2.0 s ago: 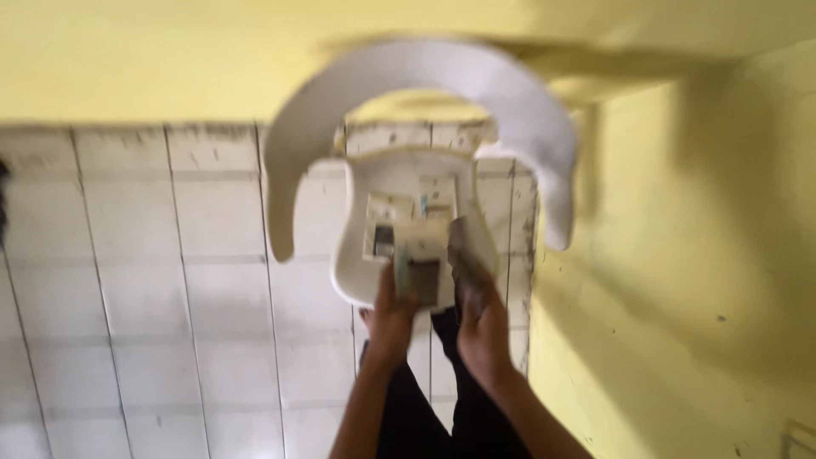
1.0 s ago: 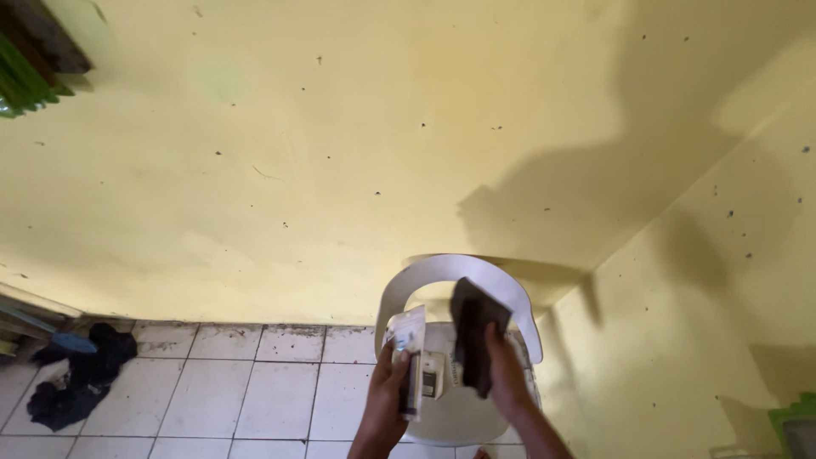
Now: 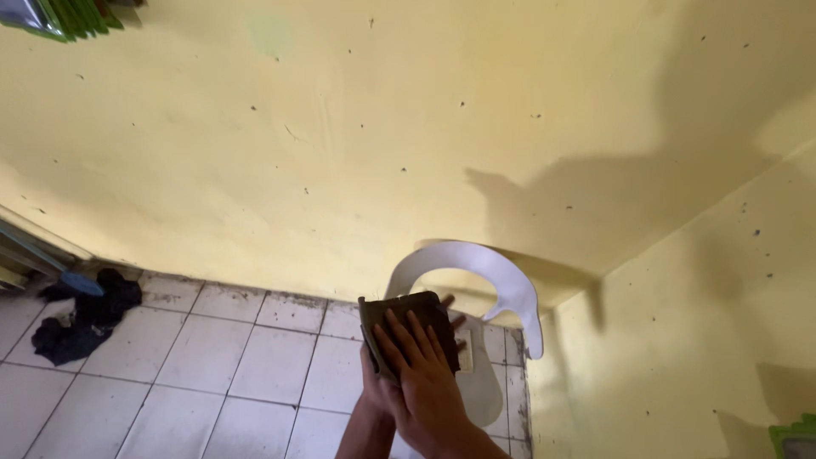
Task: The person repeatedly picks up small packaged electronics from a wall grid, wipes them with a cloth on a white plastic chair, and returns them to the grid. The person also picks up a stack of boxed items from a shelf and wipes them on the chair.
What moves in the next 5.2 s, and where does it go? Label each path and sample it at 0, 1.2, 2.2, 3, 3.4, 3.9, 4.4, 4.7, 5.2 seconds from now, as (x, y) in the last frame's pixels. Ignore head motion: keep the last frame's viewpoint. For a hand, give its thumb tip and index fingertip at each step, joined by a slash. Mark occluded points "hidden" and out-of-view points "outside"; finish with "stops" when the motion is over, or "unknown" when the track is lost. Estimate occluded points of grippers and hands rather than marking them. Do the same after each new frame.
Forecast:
dark brown cloth: (408, 329) (484, 400) hidden hidden hidden hidden hidden hidden hidden
battery packet marked X: (367, 334) (422, 368) (266, 410) (24, 323) outside outside outside outside outside
left hand: (372, 319)/(425, 294) (414, 363)/(413, 365) (257, 407)/(245, 399) (20, 347)/(17, 341) outside outside outside outside outside
right hand: (381, 380)/(375, 328) (503, 354)/(505, 351) (278, 395)/(278, 393) (56, 303)/(62, 304) outside outside outside outside outside

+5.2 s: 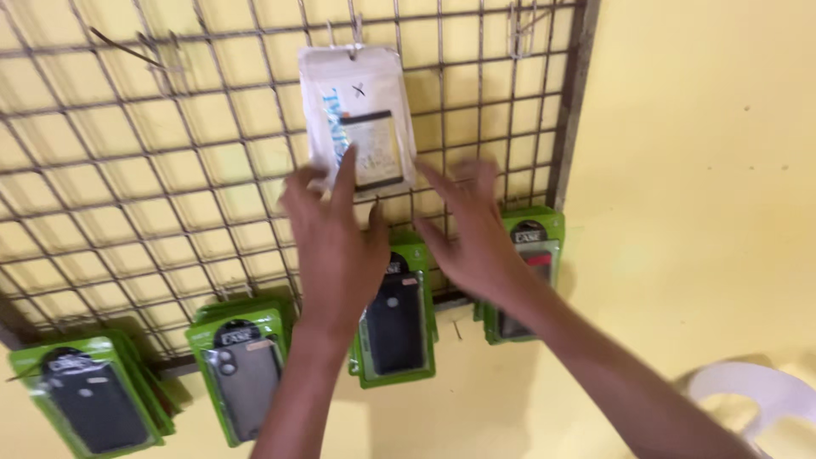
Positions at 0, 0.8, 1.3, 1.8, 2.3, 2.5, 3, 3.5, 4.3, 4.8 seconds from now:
dark brown cloth: hidden outside outside outside outside outside outside outside outside (809, 440)
left hand: (374, 219)/(350, 158) outside outside outside outside outside outside outside outside outside
right hand: (422, 225)/(422, 169) outside outside outside outside outside/(692, 458) outside outside/(762, 457) outside outside

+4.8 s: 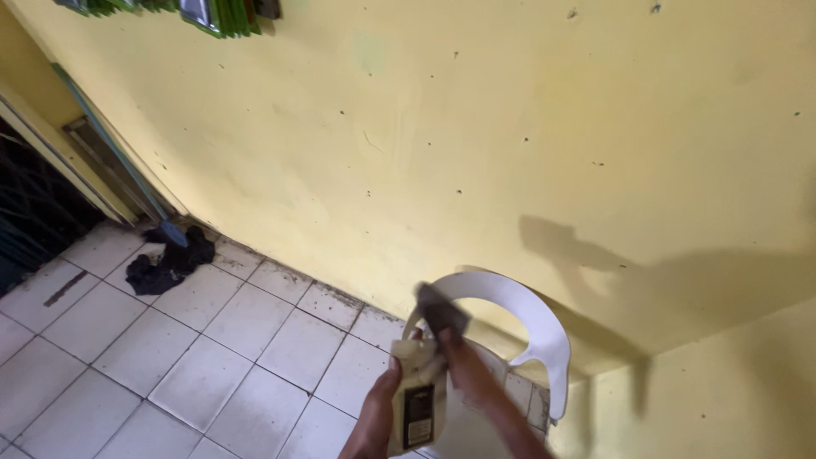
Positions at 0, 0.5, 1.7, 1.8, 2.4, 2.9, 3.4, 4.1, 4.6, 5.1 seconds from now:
dark brown cloth: (440, 312) (428, 316) (481, 393) (479, 415) (484, 399) (456, 396) stops
white packet with black battery: (418, 397) (410, 334) (432, 373) (416, 371) (401, 375) (383, 399) (302, 338) (134, 310) (91, 206) outside
left hand: (391, 362)/(420, 359) (416, 390)/(427, 354) (404, 365)/(417, 365) (389, 353)/(412, 356) (398, 361)/(420, 361) (395, 387)/(390, 387) (253, 356)/(282, 328) (94, 330)/(87, 325) (38, 200)/(22, 187) outside
right hand: (449, 324)/(435, 329) (436, 323)/(432, 322) (465, 390)/(459, 391) (477, 401)/(472, 402) (494, 398)/(498, 387) (462, 364)/(468, 349) (288, 352)/(284, 336) (121, 308)/(125, 306) (58, 199)/(61, 193) outside

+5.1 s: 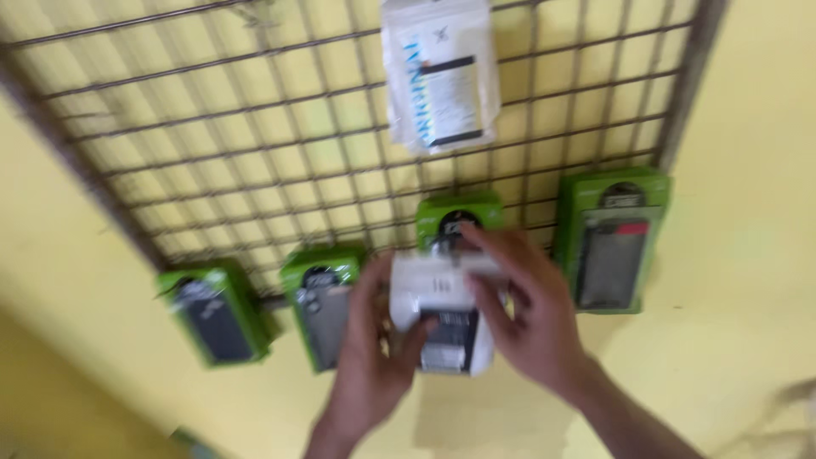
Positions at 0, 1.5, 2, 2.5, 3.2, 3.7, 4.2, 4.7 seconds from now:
white packet with black battery: (442, 314) (476, 103) (390, 134) hidden hidden hidden hidden hidden
left hand: (434, 326)/(389, 254) (443, 167)/(420, 102) outside/(556, 454) outside outside outside outside outside
right hand: (473, 281)/(481, 222) (496, 129)/(492, 72) outside outside outside outside outside outside

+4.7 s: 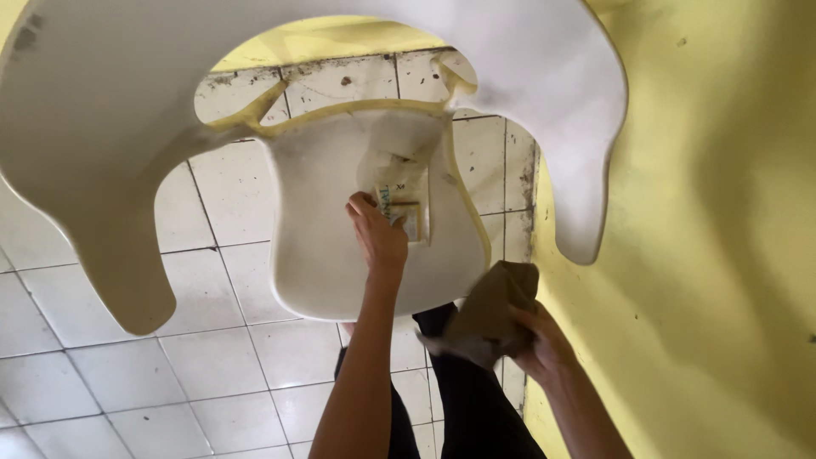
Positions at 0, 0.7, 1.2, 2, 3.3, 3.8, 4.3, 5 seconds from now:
dark brown cloth: (488, 316) outside hidden hidden hidden hidden outside outside
battery packet marked 4X: (402, 204) (362, 328) outside outside hidden outside outside outside
left hand: (402, 219)/(371, 201) (341, 390)/(363, 351) unknown
right hand: (513, 305)/(498, 286) outside unknown

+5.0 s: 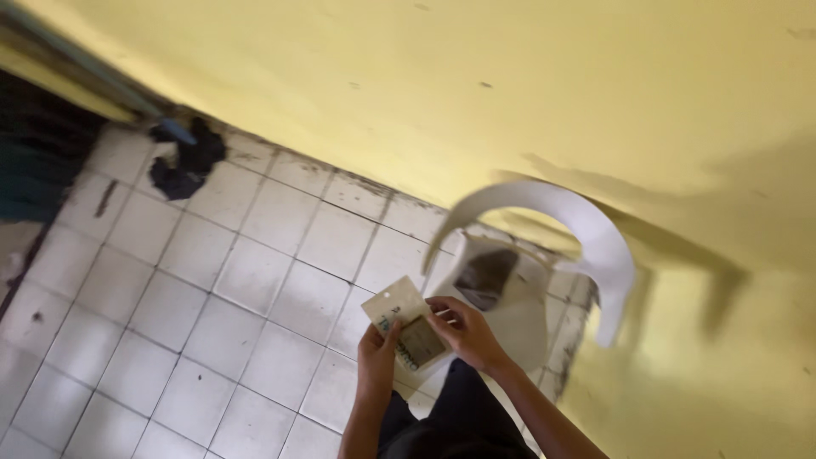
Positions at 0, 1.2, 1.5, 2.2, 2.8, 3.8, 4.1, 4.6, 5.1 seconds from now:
battery packet marked 4X: (407, 326) outside outside hidden hidden hidden hidden hidden hidden
left hand: (397, 323)/(402, 320) outside unknown
right hand: (431, 321)/(429, 309) outside unknown

